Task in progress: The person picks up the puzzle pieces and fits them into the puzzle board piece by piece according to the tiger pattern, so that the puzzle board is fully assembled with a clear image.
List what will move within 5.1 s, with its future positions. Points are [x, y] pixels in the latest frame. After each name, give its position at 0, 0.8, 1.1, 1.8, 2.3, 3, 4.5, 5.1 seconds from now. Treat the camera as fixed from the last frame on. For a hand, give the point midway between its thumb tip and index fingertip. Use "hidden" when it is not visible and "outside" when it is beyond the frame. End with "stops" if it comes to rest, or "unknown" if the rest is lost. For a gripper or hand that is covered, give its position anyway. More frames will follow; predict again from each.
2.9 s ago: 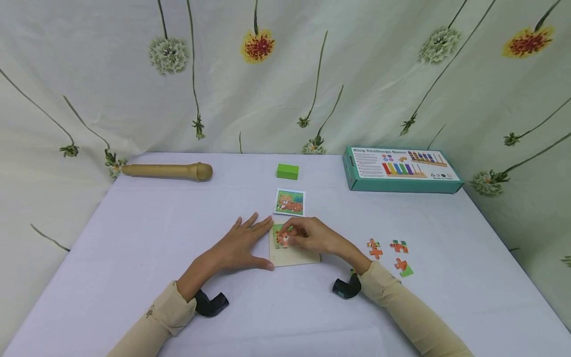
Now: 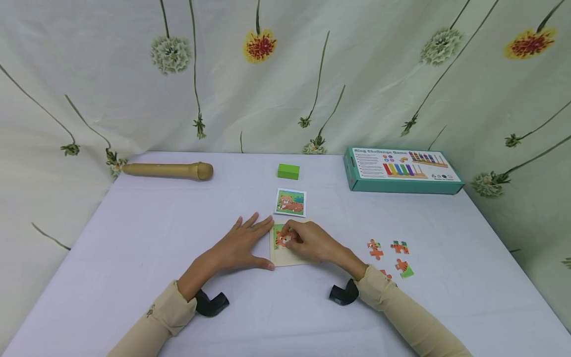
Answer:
orange tiger body puzzle piece: [375, 249] [375, 249] [375, 249] [375, 249] [375, 249] [375, 249] [351, 234] [333, 229]
right hand: [274, 240] [274, 239] [279, 237] [333, 227] [357, 240] [362, 246] [340, 228] [323, 223]

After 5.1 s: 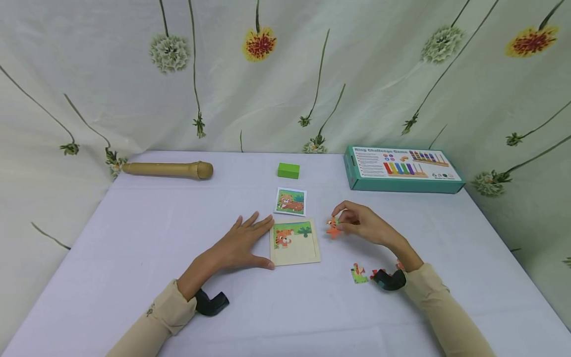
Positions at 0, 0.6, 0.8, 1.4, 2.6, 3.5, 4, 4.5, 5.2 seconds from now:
orange tiger body puzzle piece: [334, 228] [313, 231] [309, 232] [301, 235] [294, 241] stops
right hand: [324, 222] [304, 223] [300, 224] [293, 228] [283, 234] [283, 235] [280, 242] stops

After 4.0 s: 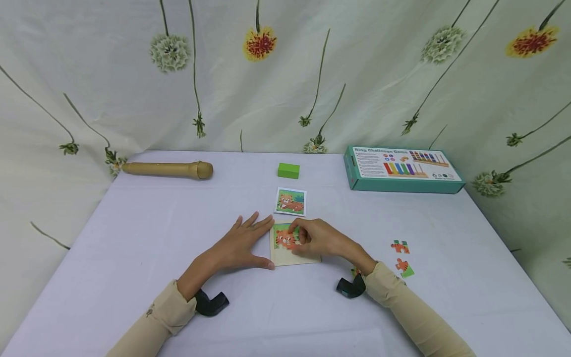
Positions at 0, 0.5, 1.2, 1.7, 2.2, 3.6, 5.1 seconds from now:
right hand: [280, 242] [281, 240] [282, 243] [282, 243] [295, 235] [379, 239] [382, 243]

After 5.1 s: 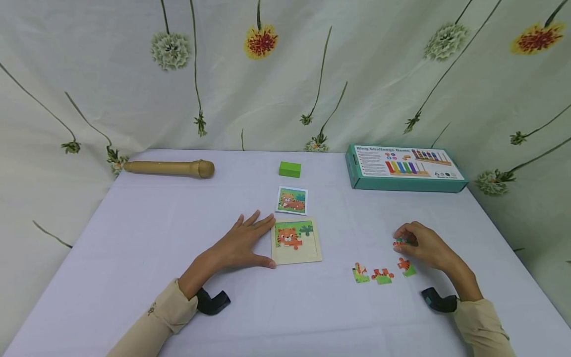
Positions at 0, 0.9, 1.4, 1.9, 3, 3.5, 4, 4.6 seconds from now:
orange and teal puzzle piece: [401, 244] [396, 239] [390, 238] [381, 239] [340, 230] [325, 232] [313, 234] [308, 238]
right hand: [384, 243] [378, 239] [375, 239] [365, 240] [327, 230] [313, 232] [302, 235] [299, 238]

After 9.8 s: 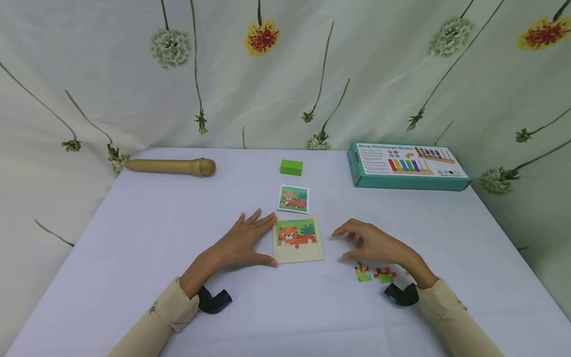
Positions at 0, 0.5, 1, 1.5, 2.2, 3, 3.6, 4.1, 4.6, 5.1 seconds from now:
green corner puzzle piece with tiger paw: [362, 272] [362, 272] [360, 271] [359, 270] [358, 269] [352, 262] [343, 260] [321, 251] [299, 247] [285, 248]
right hand: [325, 247] [345, 263] [348, 268] [350, 272] [346, 269] [341, 259] [329, 254] [307, 245] [287, 241] [274, 243]

